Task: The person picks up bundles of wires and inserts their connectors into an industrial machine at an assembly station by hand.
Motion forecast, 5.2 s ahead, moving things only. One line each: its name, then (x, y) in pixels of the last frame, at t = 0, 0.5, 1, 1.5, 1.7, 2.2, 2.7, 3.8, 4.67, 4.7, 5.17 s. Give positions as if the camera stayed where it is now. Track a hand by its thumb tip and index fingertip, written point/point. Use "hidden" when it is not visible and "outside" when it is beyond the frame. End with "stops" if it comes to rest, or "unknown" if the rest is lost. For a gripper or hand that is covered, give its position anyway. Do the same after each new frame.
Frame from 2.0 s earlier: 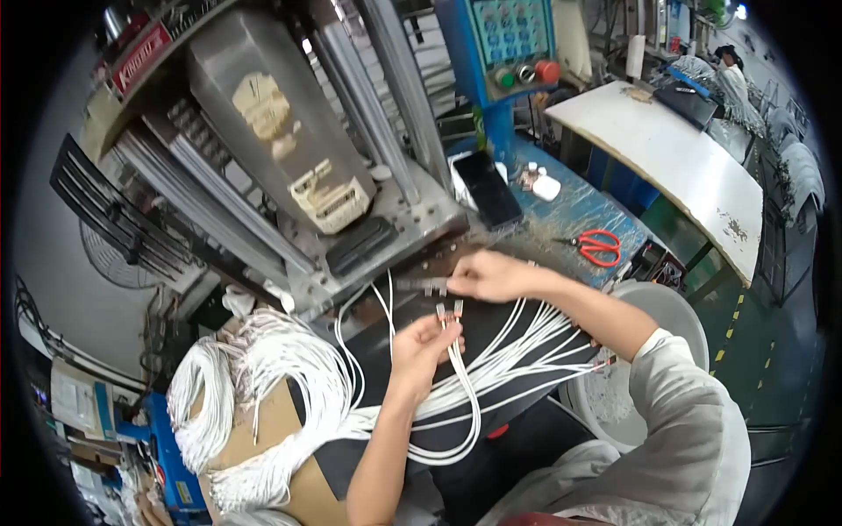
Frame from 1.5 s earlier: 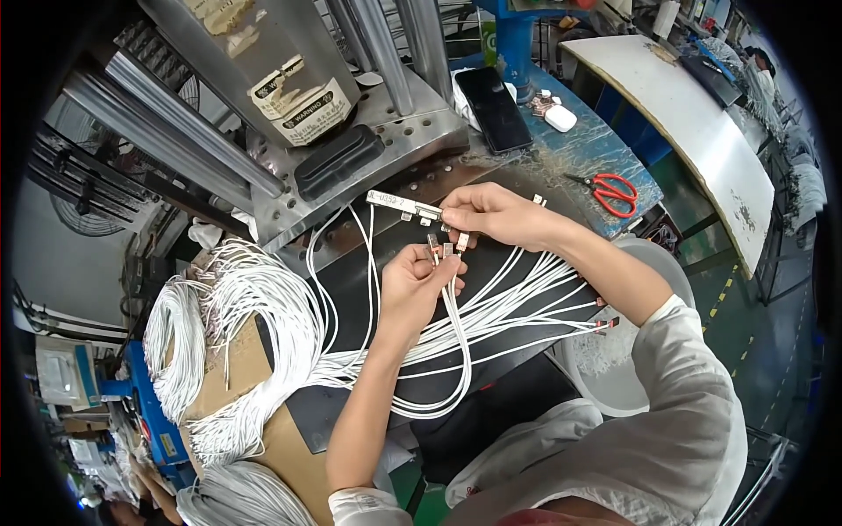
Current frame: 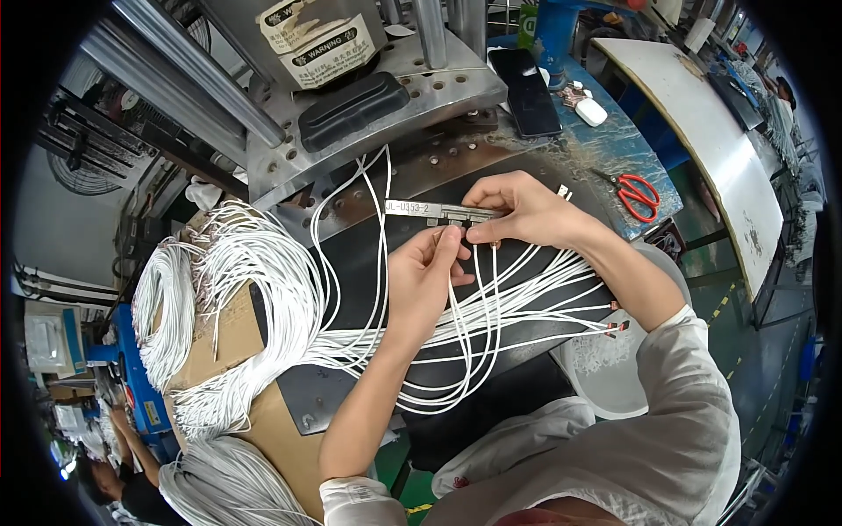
metal connector jig bar: (441, 212) (447, 214) (454, 210) (455, 211) (481, 195) stops
bunch of four white cables: (474, 362) (479, 361) (483, 364) (490, 335) stops
bunch of four white cables: (353, 256) (353, 256) (353, 256) (353, 256) (343, 242) (392, 236) (314, 252) hidden hidden hidden hidden
left hand: (453, 228)/(466, 235) (466, 238)/(477, 240) (464, 237)/(472, 241) (465, 251)/(452, 245) (408, 157)/(393, 130) (417, 148)/(408, 161) (295, 260)/(275, 234) (393, 264)/(386, 246) unknown
right hand: (471, 236)/(463, 219) (469, 235)/(464, 215) (480, 230)/(471, 212) (474, 196)/(459, 176) (421, 82)/(419, 71) (440, 100)/(434, 92) (482, 173)/(480, 152) unknown

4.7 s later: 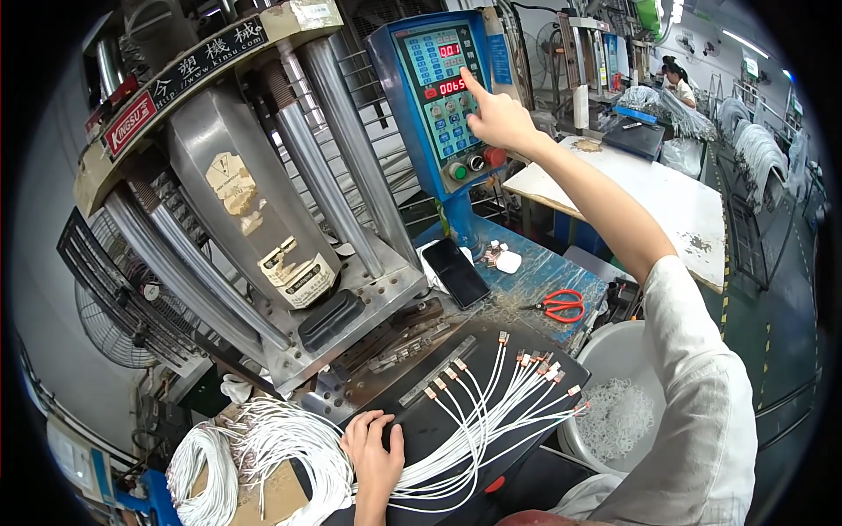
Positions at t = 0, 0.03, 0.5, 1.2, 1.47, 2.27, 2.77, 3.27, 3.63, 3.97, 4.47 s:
metal connector jig bar: (439, 370) (439, 370) (439, 370) (439, 370) (439, 370) (439, 370) (439, 370) (439, 370) (439, 370) (439, 370) (404, 379)
bunch of four white cables: (476, 455) (476, 455) (476, 455) (476, 455) (476, 455) (476, 455) (476, 455) (476, 455) (476, 455) (476, 402) (452, 403)
right hand: (475, 115)/(465, 67) (475, 115)/(465, 67) (472, 116)/(456, 69) (486, 110)/(474, 69) (472, 102)/(467, 67) (476, 96)/(469, 61) (472, 76)/(456, 35) (476, 89)/(462, 53) (474, 77)/(464, 46) (474, 338)/(454, 325) (425, 361)/(416, 360)

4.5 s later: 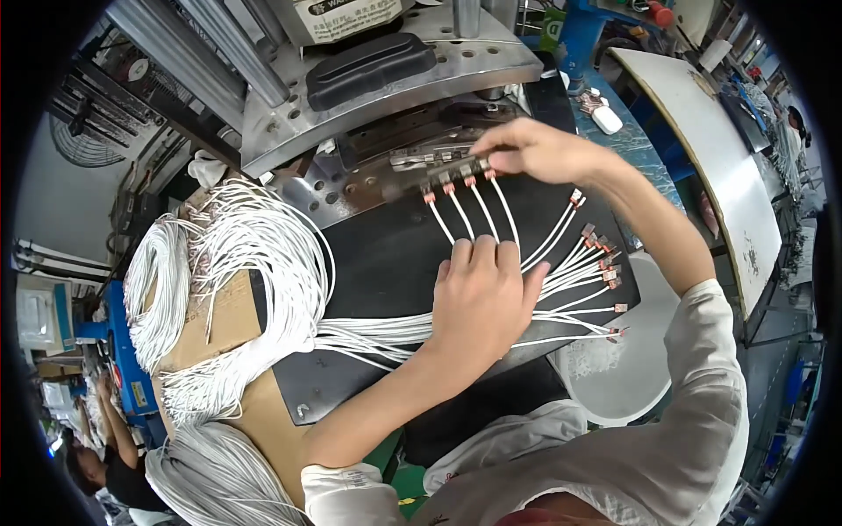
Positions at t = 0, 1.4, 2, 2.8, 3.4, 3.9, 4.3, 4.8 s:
bunch of four white cables: (487, 234) (328, 222) stops
bunch of four white cables: hidden hidden hidden hidden (428, 243) (451, 197) (514, 233) (481, 358)
left hand: (522, 256)/(492, 254) (390, 403)/(403, 392) (400, 405)/(408, 398) (401, 286)/(410, 260) (350, 290)/(340, 269) (336, 261)/(335, 257) (482, 276)/(481, 276) (537, 230)/(543, 228)
right hand: (487, 161)/(472, 156) (571, 334)/(549, 329) (555, 338)/(527, 340) (587, 283)/(577, 235) (527, 288)/(507, 255) (559, 243)/(551, 228) (629, 191)/(622, 191) (500, 175)/(484, 181)

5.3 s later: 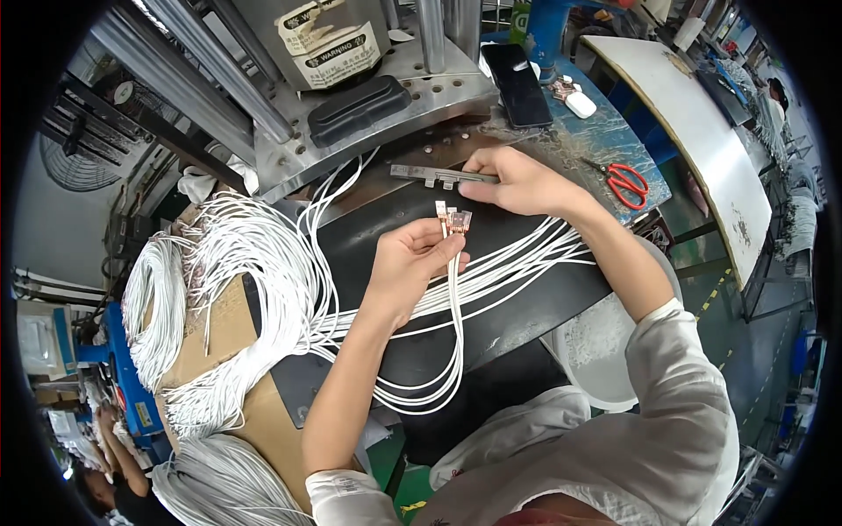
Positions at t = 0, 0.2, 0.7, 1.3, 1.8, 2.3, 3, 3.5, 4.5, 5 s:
metal connector jig bar: (441, 175) (435, 162) (426, 177) (439, 179) (442, 198) (438, 190) (462, 189) (462, 189) hidden hidden
bunch of four white cables: (457, 355) (461, 347) (463, 342) (466, 340) (475, 333) (487, 299) (497, 298) (497, 298) (400, 258) (408, 256)
left hand: (460, 239)/(464, 229) (470, 233)/(467, 223) (472, 227)/(467, 222) (457, 225)/(456, 224) (460, 237)/(460, 238) (443, 226)/(434, 218) (397, 130)/(387, 129) (213, 247)/(198, 238) (419, 151)/(402, 155) (403, 162)/(381, 161)
right hand: (462, 188)/(471, 180) (466, 176)/(464, 189) (460, 182)/(458, 199) (468, 208)/(459, 196) (469, 217)/(460, 199) (459, 178)/(442, 157) (403, 79)/(391, 65) (453, 151)/(447, 136) (408, 76)/(401, 61) (408, 96)/(402, 73)

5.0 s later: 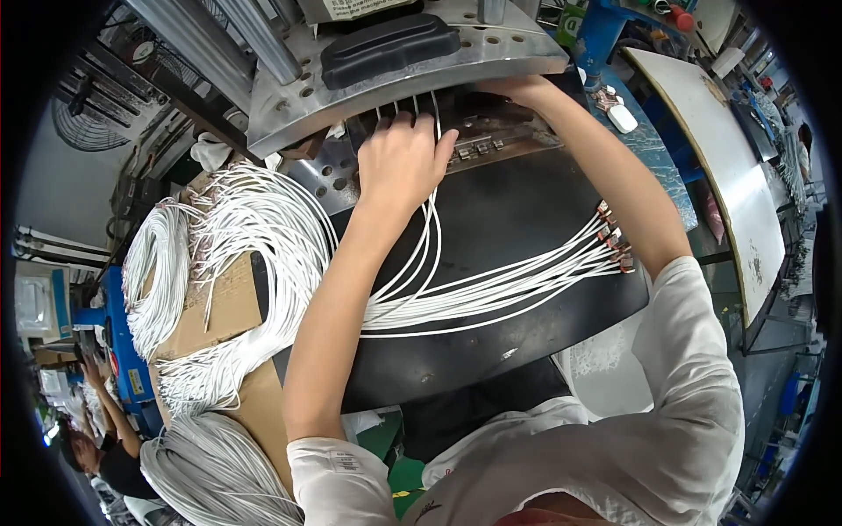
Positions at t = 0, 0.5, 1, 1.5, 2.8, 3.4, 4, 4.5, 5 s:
bunch of four white cables: (426, 243) (367, 200) stops
bunch of four white cables: hidden hidden hidden hidden (514, 215) (456, 347) (471, 338) stops
left hand: (442, 145)/(417, 140) (415, 413)/(430, 397) (381, 390)/(385, 379) (469, 446)/(477, 424) (487, 258)/(498, 240) (509, 227)/(515, 225) (507, 222)/(502, 220) (503, 219)/(502, 218) (492, 211)/(491, 208)
right hand: (453, 76)/(449, 52) (552, 378)/(532, 366) (572, 330)/(545, 322) (524, 409)/(498, 404) (626, 166)/(604, 174) (499, 153)/(498, 119) (513, 155)/(503, 173) (515, 159)/(502, 170) (508, 192)/(500, 184)

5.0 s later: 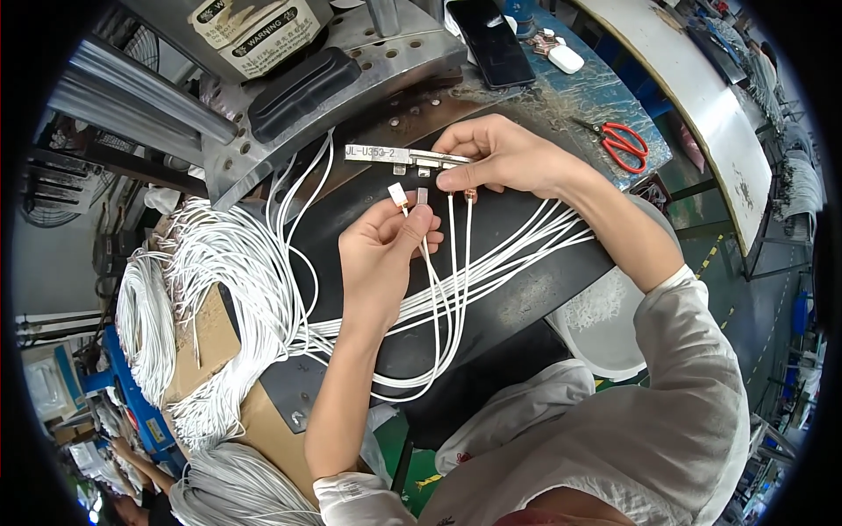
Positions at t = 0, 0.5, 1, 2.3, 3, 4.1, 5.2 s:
metal connector jig bar: (409, 156) (412, 172) (411, 188) (432, 179) (432, 179) hidden hidden
bunch of four white cables: (284, 237) (284, 237) (284, 237) (284, 212) hidden hidden hidden
bunch of four white cables: (445, 335) (458, 331) (465, 322) (478, 285) (478, 285) (385, 238) (416, 224)
left hand: (426, 207)/(428, 203) (424, 217)/(428, 206) (422, 219)/(426, 217) (354, 116)/(347, 103) (249, 296)/(224, 275) (357, 123)/(342, 132) (400, 411)/(398, 402)
right hand: (439, 183)/(432, 174) (439, 201)/(429, 181) (442, 206)/(429, 185) (357, 48)/(347, 38) (480, 148)/(473, 140) (375, 48)/(361, 29) (567, 319)/(526, 316)

